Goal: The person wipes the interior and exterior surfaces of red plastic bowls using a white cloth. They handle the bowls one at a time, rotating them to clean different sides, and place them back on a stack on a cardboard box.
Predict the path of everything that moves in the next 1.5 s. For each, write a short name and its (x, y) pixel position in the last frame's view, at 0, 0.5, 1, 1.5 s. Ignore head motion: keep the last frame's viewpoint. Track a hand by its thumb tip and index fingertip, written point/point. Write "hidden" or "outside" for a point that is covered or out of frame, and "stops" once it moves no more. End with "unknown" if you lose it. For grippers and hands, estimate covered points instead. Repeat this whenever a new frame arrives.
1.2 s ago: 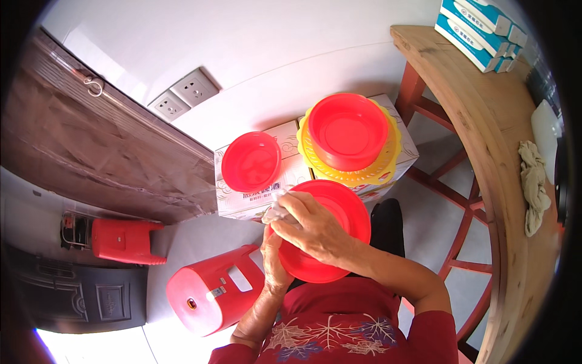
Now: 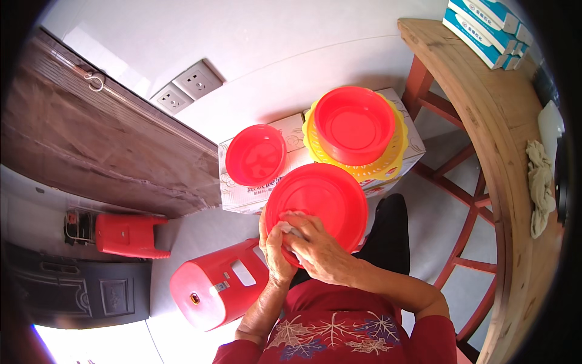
small white cloth: (289, 225) (320, 206) (307, 251) (294, 209)
right hand: (295, 253)/(284, 233) (328, 228)/(327, 218) (316, 265)/(306, 252) (303, 226)/(292, 202)

